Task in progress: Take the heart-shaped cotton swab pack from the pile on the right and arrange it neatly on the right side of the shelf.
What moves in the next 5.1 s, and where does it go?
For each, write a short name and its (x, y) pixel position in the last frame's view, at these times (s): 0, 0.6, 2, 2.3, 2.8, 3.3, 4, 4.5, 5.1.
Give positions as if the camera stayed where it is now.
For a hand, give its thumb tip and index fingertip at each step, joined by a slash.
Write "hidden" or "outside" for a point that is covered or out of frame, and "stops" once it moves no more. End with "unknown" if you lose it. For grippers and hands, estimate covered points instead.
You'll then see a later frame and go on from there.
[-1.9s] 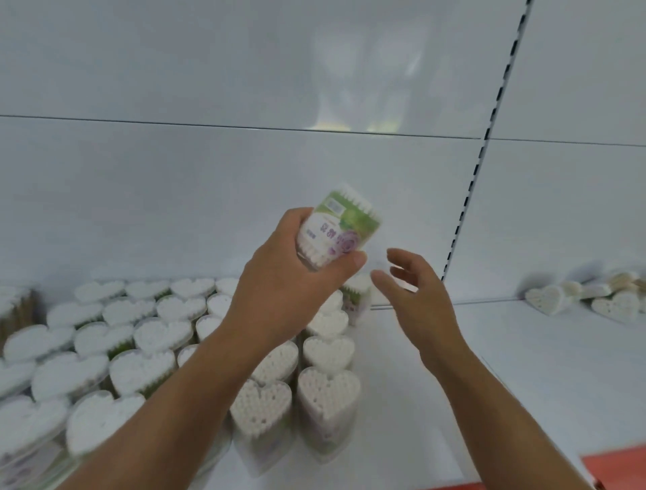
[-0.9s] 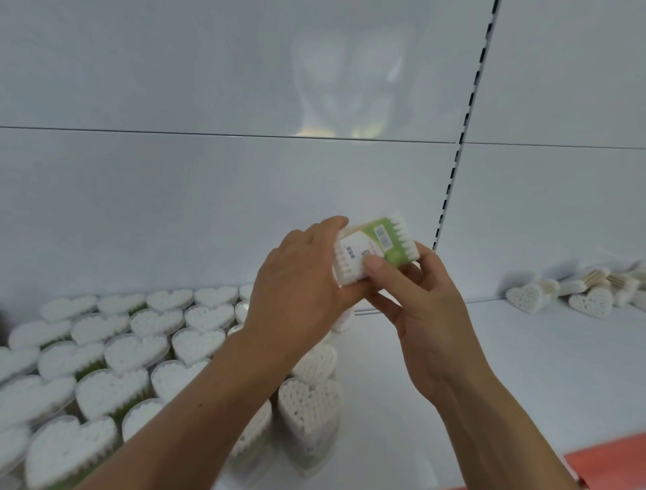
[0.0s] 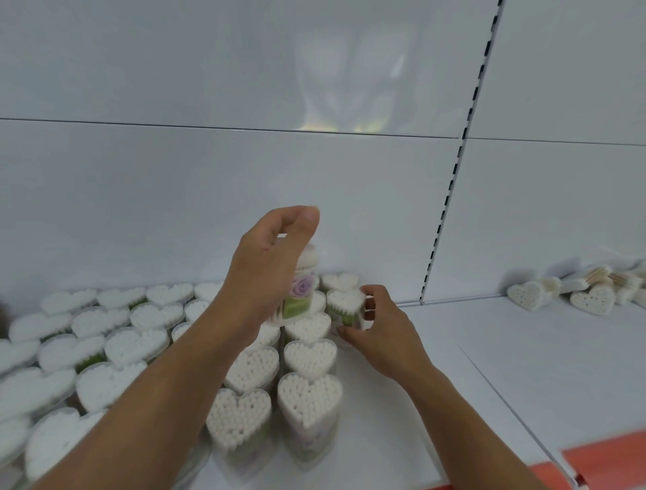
heart-shaped cotton swab pack: (298, 284) (348, 300) (361, 333) stops
heart-shaped cotton swab pack: (530, 294) (530, 294) (530, 294) (539, 294) (577, 287) (592, 286) (587, 290) (591, 290) hidden
heart-shaped cotton swab pack: (595, 299) (595, 299) (595, 299) (595, 299) (595, 299) (595, 299) (595, 299) (611, 295) outside
flat rectangular cotton swab pack: (572, 284) (572, 284) (572, 284) (572, 284) (572, 284) (572, 284) (561, 274) (568, 301) (568, 301)
left hand: (309, 204)/(317, 212) (355, 230)/(381, 230) (369, 289)/(350, 268) (488, 277)/(457, 252) (589, 274)/(541, 254) (609, 288)/(589, 265) (600, 279)/(584, 272) (604, 275)/(591, 268) outside
right hand: (337, 326)/(355, 292) (342, 312)/(341, 278) (436, 320)/(442, 277) (547, 303)/(536, 266) (579, 298)/(581, 286) (608, 281)/(608, 259) (604, 265)/(600, 254) (626, 306)/(625, 291) outside

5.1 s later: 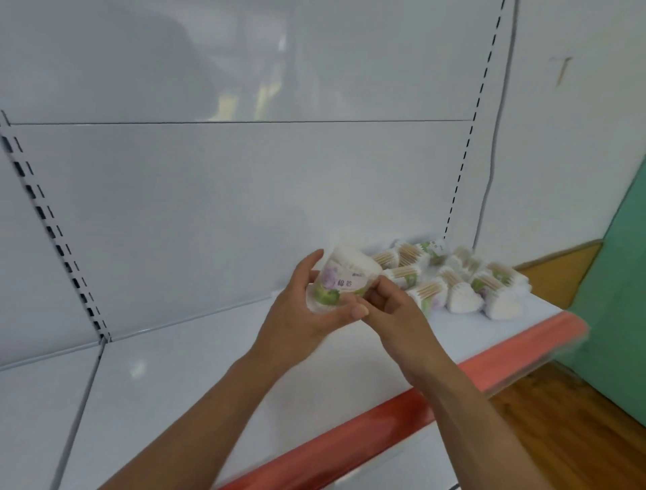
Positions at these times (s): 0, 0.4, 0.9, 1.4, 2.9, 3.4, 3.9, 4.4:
heart-shaped cotton swab pack: (343, 277) (347, 282) (303, 267) outside outside outside outside outside
heart-shaped cotton swab pack: (429, 295) (429, 295) (386, 286) (100, 387) outside stops
left hand: (367, 315)/(332, 255) (365, 303)/(347, 283) (321, 284)/(303, 267) outside outside outside outside outside
right hand: (344, 296)/(342, 284) (413, 299)/(413, 267) (380, 300)/(387, 271) (74, 410)/(107, 381) outside unknown

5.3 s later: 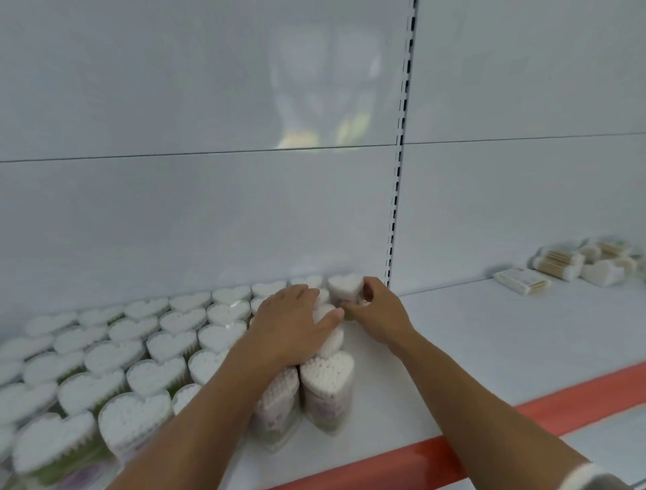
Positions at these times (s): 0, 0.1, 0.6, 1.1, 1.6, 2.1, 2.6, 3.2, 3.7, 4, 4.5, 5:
heart-shaped cotton swab pack: hidden hidden hidden outside outside outside outside outside outside outside outside (455, 196)
heart-shaped cotton swab pack: hidden hidden hidden outside outside outside outside outside outside outside outside (452, 297)
left hand: (340, 307)/(319, 292) (339, 306)/(319, 289) (348, 298)/(330, 291) (573, 339)/(544, 314) outside outside outside outside outside outside outside/(631, 223) (462, 217)/(417, 198)
right hand: (338, 303)/(350, 288) (330, 301)/(346, 287) (332, 296)/(355, 275) (597, 295)/(615, 284) outside outside outside outside outside outside outside (442, 299)/(441, 280)

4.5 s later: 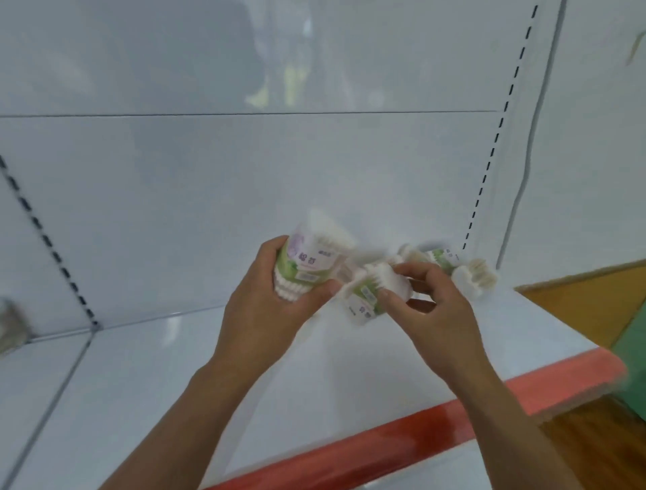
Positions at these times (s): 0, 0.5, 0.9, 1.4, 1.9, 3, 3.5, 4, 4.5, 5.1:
heart-shaped cotton swab pack: (312, 256) outside outside outside outside outside outside outside stops
heart-shaped cotton swab pack: (374, 292) outside outside outside outside outside outside outside outside hidden
left hand: (342, 285)/(309, 249) outside outside outside outside outside outside outside outside (133, 345)/(152, 319)
right hand: (380, 292)/(394, 269) outside outside outside outside outside outside outside outside (296, 306)/(325, 286)

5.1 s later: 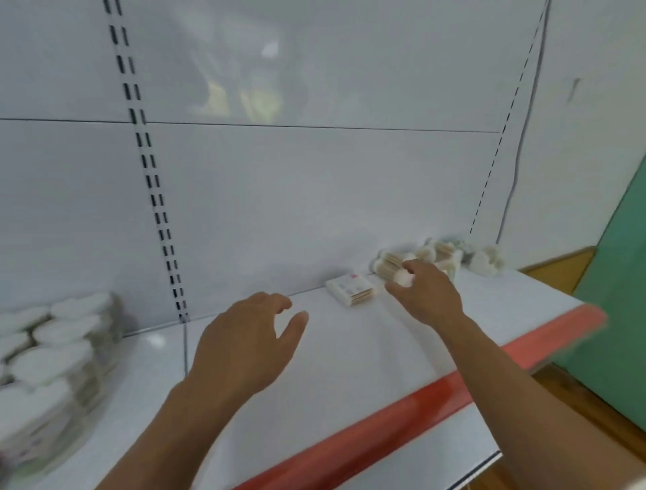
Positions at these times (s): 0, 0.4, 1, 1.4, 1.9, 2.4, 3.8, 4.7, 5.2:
heart-shaped cotton swab pack: (392, 267) (394, 266) (423, 254) (407, 269) (412, 276) (415, 285) (170, 306) outside outside
heart-shaped cotton swab pack: (434, 274) (434, 274) (434, 274) (430, 276) (422, 236) (408, 249) (149, 218) outside outside
heart-shaped cotton swab pack: hidden hidden hidden (473, 240) (473, 240) (473, 240) (258, 324) (64, 478) outside
left hand: (308, 305)/(296, 292) (407, 276)/(389, 263) (445, 266)/(424, 240) (422, 281)/(415, 250) (437, 278)/(412, 245) (443, 267)/(415, 249) (203, 268)/(168, 234) outside outside
right hand: (385, 282)/(400, 267) (402, 256)/(414, 263) (449, 231)/(442, 244) (434, 279)/(426, 256) (447, 227)/(432, 213) (439, 236)/(429, 220) (242, 335)/(259, 307) outside/(86, 419) outside

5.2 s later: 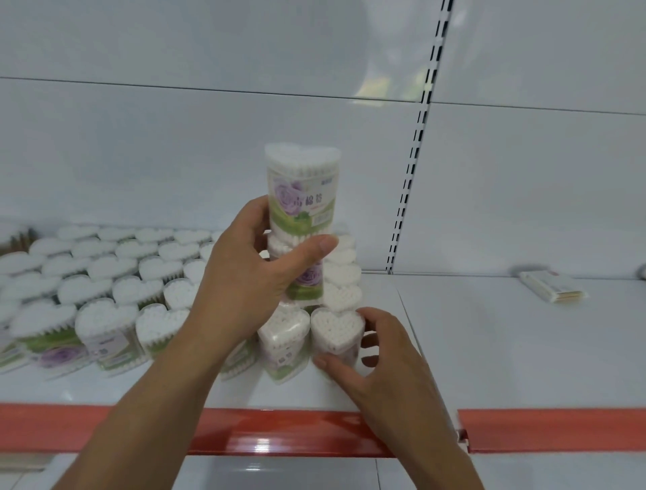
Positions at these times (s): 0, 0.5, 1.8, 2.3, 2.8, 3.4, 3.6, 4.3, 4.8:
heart-shaped cotton swab pack: (301, 277) (317, 276) (320, 245) (400, 256) (376, 273) (372, 267) hidden hidden hidden
heart-shaped cotton swab pack: (302, 192) (342, 213) (375, 246) (375, 246) (375, 246) (375, 246) (375, 246) hidden hidden
left hand: (331, 241)/(308, 206) (369, 262)/(338, 214) (353, 234)/(332, 191) (444, 250)/(419, 213) (365, 282)/(340, 271) (377, 278)/(349, 260) (457, 287)/(430, 259) outside outside
right hand: (312, 358)/(349, 317) (345, 311)/(393, 228) (371, 252)/(396, 231) (386, 280)/(409, 242) (359, 283)/(388, 273) (358, 285)/(392, 264) (434, 281)/(454, 259) outside outside

